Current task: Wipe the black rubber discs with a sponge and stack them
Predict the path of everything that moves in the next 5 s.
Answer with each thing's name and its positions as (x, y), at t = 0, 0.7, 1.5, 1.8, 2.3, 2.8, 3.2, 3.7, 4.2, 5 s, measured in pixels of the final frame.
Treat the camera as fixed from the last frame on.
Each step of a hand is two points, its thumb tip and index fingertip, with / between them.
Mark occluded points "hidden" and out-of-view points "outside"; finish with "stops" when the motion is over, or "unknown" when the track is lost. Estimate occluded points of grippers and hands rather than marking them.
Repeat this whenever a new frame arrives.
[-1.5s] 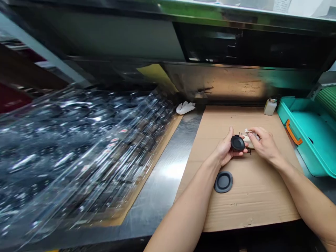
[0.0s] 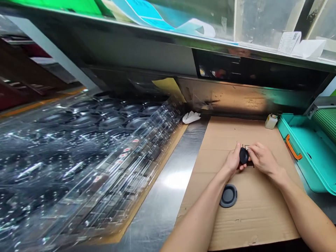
black rubber disc: (244, 155) (247, 159) (247, 161) (246, 161) (241, 156) (243, 158) (245, 161) (232, 150) (237, 149) (234, 148)
cream half-round sponge: (255, 155) (255, 155) (255, 155) (255, 155) (255, 155) (255, 155) (255, 155) (255, 155) (255, 148) (255, 153)
small white cloth: (248, 149) (249, 150) (249, 151) (248, 151) (251, 151) (248, 151) (248, 152) (272, 162) (276, 161) (276, 161)
left hand: (241, 142)/(248, 156) (245, 145)/(250, 161) (245, 147)/(250, 162) (243, 147)/(250, 162) (237, 146)/(247, 154) (240, 145)/(246, 160) (242, 145)/(247, 159) (229, 145)/(240, 145) (231, 143)/(242, 146) (229, 144)/(237, 142)
right hand: (250, 151)/(246, 153) (250, 154)/(249, 157) (250, 155)/(248, 157) (249, 155)/(248, 157) (251, 150)/(248, 149) (247, 155)/(244, 157) (247, 155)/(245, 158) (268, 147)/(267, 148) (250, 152)/(249, 145) (250, 156)/(250, 151)

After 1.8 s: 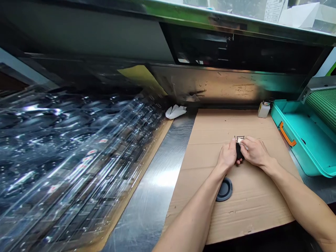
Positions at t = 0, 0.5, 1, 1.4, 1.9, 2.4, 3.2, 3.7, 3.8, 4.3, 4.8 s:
black rubber disc: (239, 151) (234, 147) (235, 149) (237, 151) (224, 142) (229, 141) (225, 139) (223, 141) (224, 141) (237, 142) (233, 151)
cream half-round sponge: (247, 145) (247, 145) (247, 145) (247, 145) (247, 145) (246, 137) (247, 142) stops
small white cloth: (240, 141) (242, 141) (240, 141) (239, 142) (267, 150) (270, 148) stops
left hand: (235, 138)/(243, 152) (228, 137)/(240, 145) (231, 135)/(239, 150) (233, 136)/(240, 150) (220, 137)/(231, 136) (222, 134)/(233, 136) (219, 135)/(228, 132) (216, 137)/(227, 135) (216, 137)/(227, 135) (244, 146)/(232, 126) (235, 141)/(233, 139)
right hand: (242, 145)/(241, 147) (243, 139)/(240, 139) (239, 146)/(237, 148) (240, 146)/(237, 148) (262, 136)/(261, 137) (242, 142)/(242, 135) (243, 146)/(244, 141) stops

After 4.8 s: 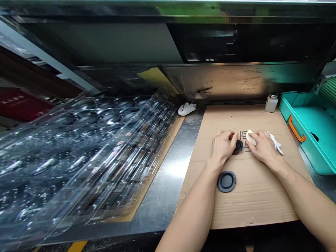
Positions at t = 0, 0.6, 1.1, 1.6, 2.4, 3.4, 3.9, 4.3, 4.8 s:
black rubber disc: (237, 146) (222, 130) hidden hidden (221, 124) stops
black rubber disc: hidden outside outside outside (239, 137) stops
cream half-round sponge: (250, 137) (250, 138) (246, 138) (247, 138) (245, 130) (253, 126) (247, 129) (247, 131) (248, 131)
left hand: (240, 136)/(238, 134) (231, 132)/(226, 127) (289, 103)/(281, 92) outside/(334, 97) (238, 132)/(246, 129) (236, 131)/(244, 130) stops
right hand: (249, 142)/(249, 136) (248, 142)/(249, 137) (243, 145)/(246, 142) (242, 146)/(244, 141) (242, 140)/(240, 134) (248, 136)/(247, 128) (243, 136)/(242, 133) (244, 139)/(243, 135) (244, 139)/(244, 136)

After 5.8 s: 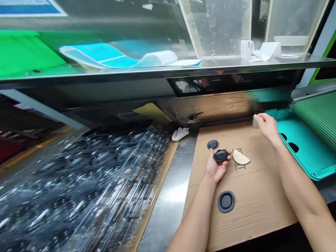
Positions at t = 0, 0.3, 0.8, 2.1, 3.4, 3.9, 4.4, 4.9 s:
black rubber disc: (221, 156) (221, 157) (221, 157) (232, 196) (227, 195) stops
black rubber disc: hidden hidden hidden hidden outside outside (285, 139) (229, 159)
cream half-round sponge: (241, 157) (241, 157) (241, 157) (241, 157) (241, 157) (241, 157) (241, 157) (235, 152)
small white cloth: (258, 118) (234, 135) (241, 136) (254, 147) hidden hidden hidden (262, 154)
left hand: (214, 148)/(225, 149) (217, 152)/(228, 152) (215, 151)/(229, 152) (236, 204)/(229, 189) (276, 159)/(273, 148) outside unknown
right hand: (257, 119)/(256, 119) (234, 135)/(236, 137) (239, 136)/(241, 137) (251, 146)/(249, 146) (250, 149)/(248, 150) unknown

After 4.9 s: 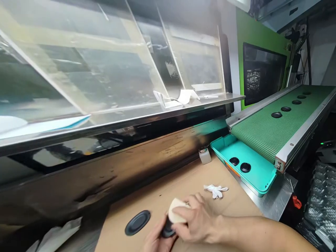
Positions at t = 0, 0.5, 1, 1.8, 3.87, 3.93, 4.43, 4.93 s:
black rubber disc: (169, 228) (173, 218) (169, 224) (164, 228) (171, 219) stops
cream half-round sponge: (178, 210) (168, 231) (166, 239) (179, 219) (177, 203) (176, 206) (176, 206) (180, 202)
left hand: (172, 215)/(176, 203) (166, 218)/(175, 203) (164, 217)/(174, 204) (161, 219)/(169, 209) (169, 214)/(175, 202) unknown
right hand: (174, 228)/(178, 214) (166, 238)/(168, 226) (161, 251)/(162, 235) (176, 237)/(174, 208) (170, 218)/(181, 203) (169, 219)/(180, 203) (167, 222)/(179, 203) (175, 214)/(183, 198)

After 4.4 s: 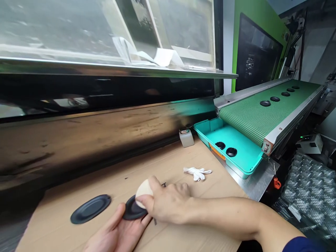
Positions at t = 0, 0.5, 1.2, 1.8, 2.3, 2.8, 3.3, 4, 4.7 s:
black rubber disc: (135, 208) (137, 207) (117, 216) (129, 215) (136, 219) (139, 214) (137, 213) (132, 226) (131, 223)
cream half-round sponge: (144, 193) (146, 189) (134, 222) stops
small white cloth: (197, 173) (197, 173) (152, 193) (114, 231) (134, 204) (151, 192) (142, 205) (144, 207) (158, 197)
left hand: (132, 200)/(141, 187) (122, 206)/(141, 188) (98, 214)/(126, 195) (122, 208)/(141, 197) (132, 206)/(145, 203) (130, 205)/(149, 199) (123, 208)/(139, 203) (126, 206)/(152, 213) (125, 212)/(150, 211)
right hand: (129, 210)/(149, 190) (142, 202)/(155, 183) (156, 191)/(152, 188) (136, 220)/(132, 219) (143, 204)/(144, 205) (154, 194)/(155, 196) (142, 205)/(138, 204) (149, 205)/(149, 205) (154, 197)/(153, 198)

